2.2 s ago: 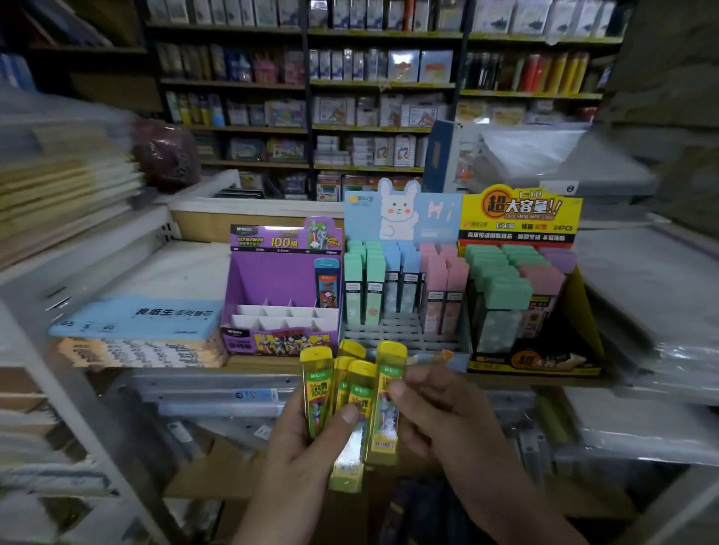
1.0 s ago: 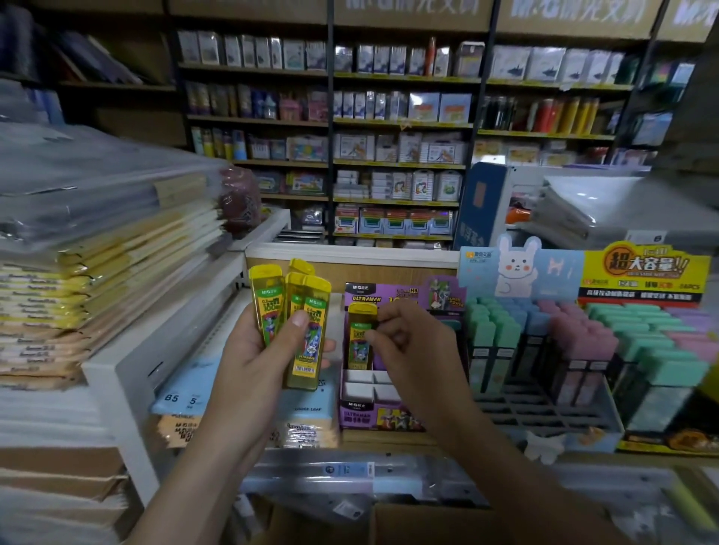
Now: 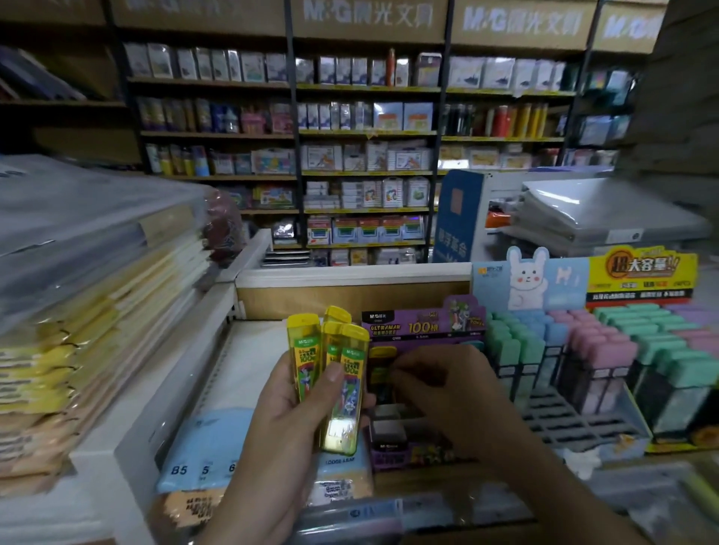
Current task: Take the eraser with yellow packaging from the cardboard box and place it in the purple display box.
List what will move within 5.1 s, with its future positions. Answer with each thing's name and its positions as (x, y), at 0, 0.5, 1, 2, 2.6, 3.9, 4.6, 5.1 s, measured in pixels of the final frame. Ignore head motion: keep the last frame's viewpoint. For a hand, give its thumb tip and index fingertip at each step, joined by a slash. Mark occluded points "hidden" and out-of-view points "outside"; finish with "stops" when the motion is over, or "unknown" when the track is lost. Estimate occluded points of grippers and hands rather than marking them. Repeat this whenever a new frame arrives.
yellow eraser pack: (381, 371) (384, 355) hidden hidden hidden hidden hidden hidden
yellow eraser pack: (346, 390) (353, 391) (388, 385) (383, 370) (380, 376) hidden hidden hidden
yellow eraser pack: (331, 346) (337, 349) (350, 391) (337, 388) (345, 391) (392, 359) (381, 377) hidden
yellow eraser pack: (337, 317) (350, 321) (363, 323) (352, 327) (355, 326) (344, 371) (347, 372) (364, 377)
yellow eraser pack: (306, 357) (314, 361) (324, 362) (307, 353) (315, 361) (305, 365) (312, 364) (325, 367)
left hand: (338, 370)/(342, 348) (350, 378)/(350, 352) (362, 378)/(355, 349) (331, 361)/(342, 354) (344, 373)/(345, 351) (342, 378)/(336, 352) (351, 384)/(349, 367) (364, 384)/(361, 367)
right hand: (394, 376)/(387, 375) (392, 362)/(383, 381) (394, 360)/(395, 371) (386, 364)/(396, 354) (382, 377)/(390, 382) (401, 345)/(408, 345) (385, 381)/(405, 370) (373, 349)/(371, 379)

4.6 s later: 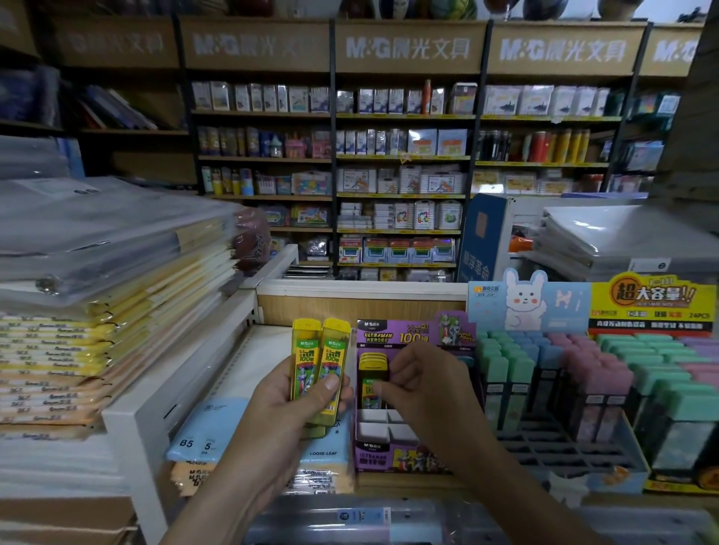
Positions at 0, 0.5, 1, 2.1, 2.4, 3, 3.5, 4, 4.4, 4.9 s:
yellow eraser pack: (330, 369) (341, 373) (342, 379) (379, 371) (371, 390) (370, 403) (370, 403) hidden hidden hidden
yellow eraser pack: (306, 362) (314, 364) (320, 359) (317, 376) (317, 376) (325, 379) (342, 384) (383, 371) (374, 389) (375, 398)
yellow eraser pack: hidden hidden (314, 437) (301, 355) (302, 356) (302, 365) (309, 376) (309, 390) (313, 388) (320, 381)
left hand: (337, 383)/(340, 369) (346, 382)/(348, 369) (320, 361)/(349, 372) (323, 366)/(335, 364) (323, 366)/(334, 365) (331, 368)/(337, 374) (344, 378)/(353, 374) (310, 365)/(334, 370) (317, 364)/(337, 364) (323, 371)/(339, 355)
right hand: (375, 387)/(392, 377) (358, 352)/(355, 380) (352, 361)/(360, 380) (388, 360)/(395, 355) (375, 387)/(391, 380) (374, 370)/(379, 396) (363, 363)/(362, 381) (399, 350)/(403, 353) (382, 380)/(390, 374) (380, 393)/(398, 397)

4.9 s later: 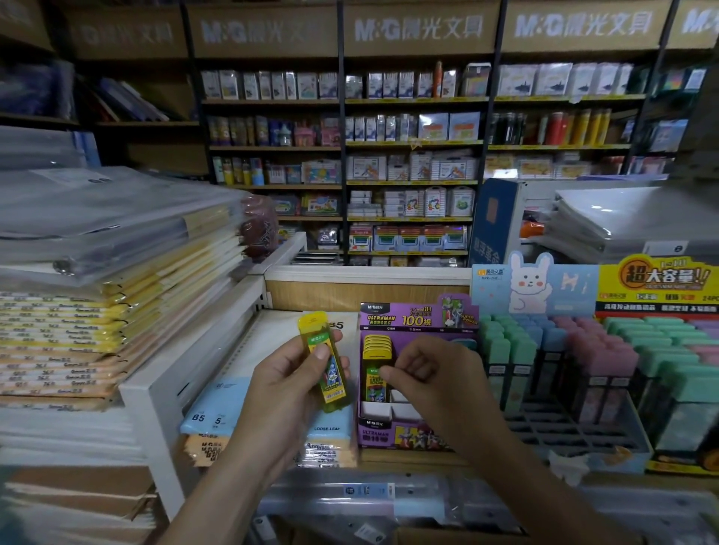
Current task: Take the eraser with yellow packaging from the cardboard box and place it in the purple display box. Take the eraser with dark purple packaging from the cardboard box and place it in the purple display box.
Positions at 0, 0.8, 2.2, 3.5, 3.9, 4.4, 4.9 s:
yellow eraser pack: (324, 361) (365, 356) (369, 374) stops
left hand: (326, 351)/(341, 336) (370, 351)/(372, 334) (412, 438)/(420, 424) outside outside outside outside
right hand: (382, 373)/(399, 377) (443, 406)/(446, 409) (512, 459)/(512, 460) outside outside outside outside

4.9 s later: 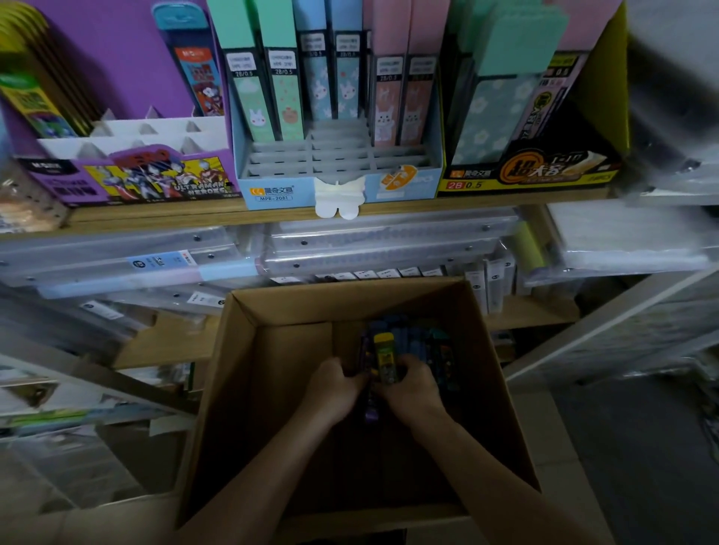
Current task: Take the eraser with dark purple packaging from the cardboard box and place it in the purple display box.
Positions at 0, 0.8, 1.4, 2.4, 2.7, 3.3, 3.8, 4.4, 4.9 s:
yellow eraser pack: (385, 360) (370, 320) (280, 236) outside outside outside stops
dark purple eraser pack: (370, 393) (353, 371) (216, 321) outside outside outside outside outside (56, 39)
dark purple eraser pack: (353, 337) (339, 311) (161, 212) outside outside outside outside outside outside
dark purple eraser pack: hidden hidden (136, 260) outside outside outside outside outside outside
left hand: (371, 372)/(362, 376) (358, 347)/(377, 347) (202, 282)/(224, 258) outside outside outside outside outside outside
right hand: (370, 380)/(382, 365) (362, 362)/(367, 341) (285, 245)/(265, 246) outside (34, 114)/(33, 110) (8, 101)/(22, 114) outside outside (68, 4)/outside

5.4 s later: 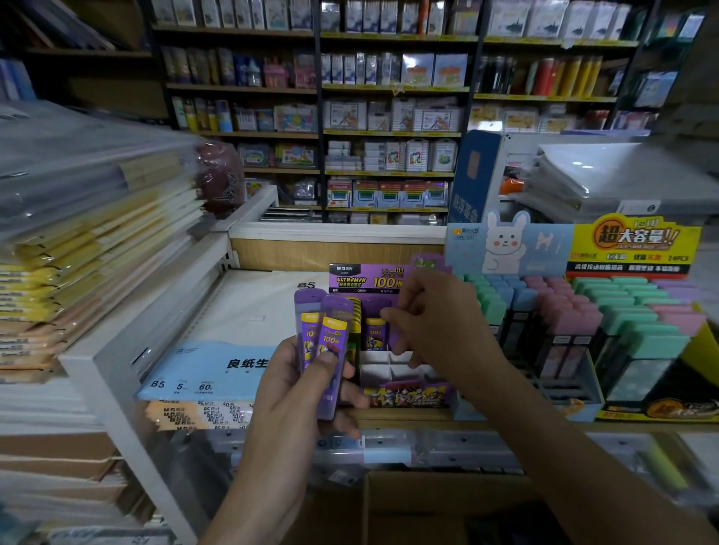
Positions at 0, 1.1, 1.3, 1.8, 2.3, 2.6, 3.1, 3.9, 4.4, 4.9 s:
dark purple eraser pack: (330, 354) (398, 309) (392, 304) (378, 323) (375, 329) hidden hidden hidden hidden hidden
dark purple eraser pack: (308, 333) (316, 356) (313, 356) (314, 357) (335, 354) (360, 346) (398, 306) (380, 314) (375, 330) hidden
dark blue eraser pack with red label: hidden (327, 299) (324, 299) (323, 300) (315, 338) (335, 340) (318, 352) (304, 347) (323, 341) (379, 345)
left hand: (330, 352)/(342, 349) (322, 347)/(339, 354) (313, 361)/(336, 356) (313, 361)/(334, 346) (335, 356)/(345, 345) (359, 359)/(366, 346) (320, 348)/(341, 354) (302, 342)/(320, 338) (322, 337)/(337, 333) (386, 348)/(397, 336)
right hand: (390, 312)/(405, 313) (414, 279)/(418, 290) (407, 283)/(408, 290) (387, 311)/(395, 315) (394, 300)/(400, 316) (381, 311)/(385, 315) (421, 277)/(423, 276) (392, 291)/(391, 279) (380, 323)/(396, 305) (401, 328)/(398, 332)

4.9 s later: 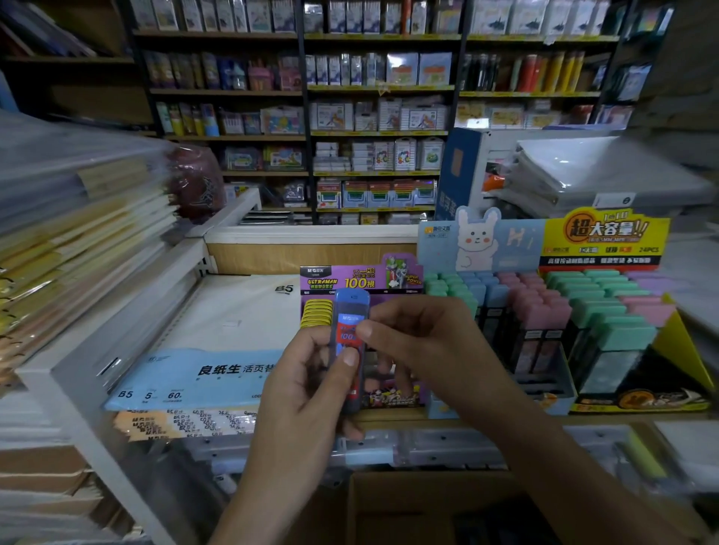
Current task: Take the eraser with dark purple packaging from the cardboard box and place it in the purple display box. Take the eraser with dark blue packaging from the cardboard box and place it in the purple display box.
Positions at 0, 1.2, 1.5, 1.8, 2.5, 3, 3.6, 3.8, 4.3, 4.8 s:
dark blue eraser pack with red label: (349, 346) (376, 308) (378, 317) (376, 330) (371, 321) stops
left hand: (349, 350)/(361, 337) (378, 270)/(382, 266) (382, 284)/(383, 279) (380, 308)/(381, 302) (426, 373)/(435, 366) outside outside outside outside outside
right hand: (366, 329)/(365, 333) (464, 388)/(464, 389) (464, 389)/(465, 390) (465, 389)/(465, 389) (516, 395)/(515, 406) outside outside outside outside outside

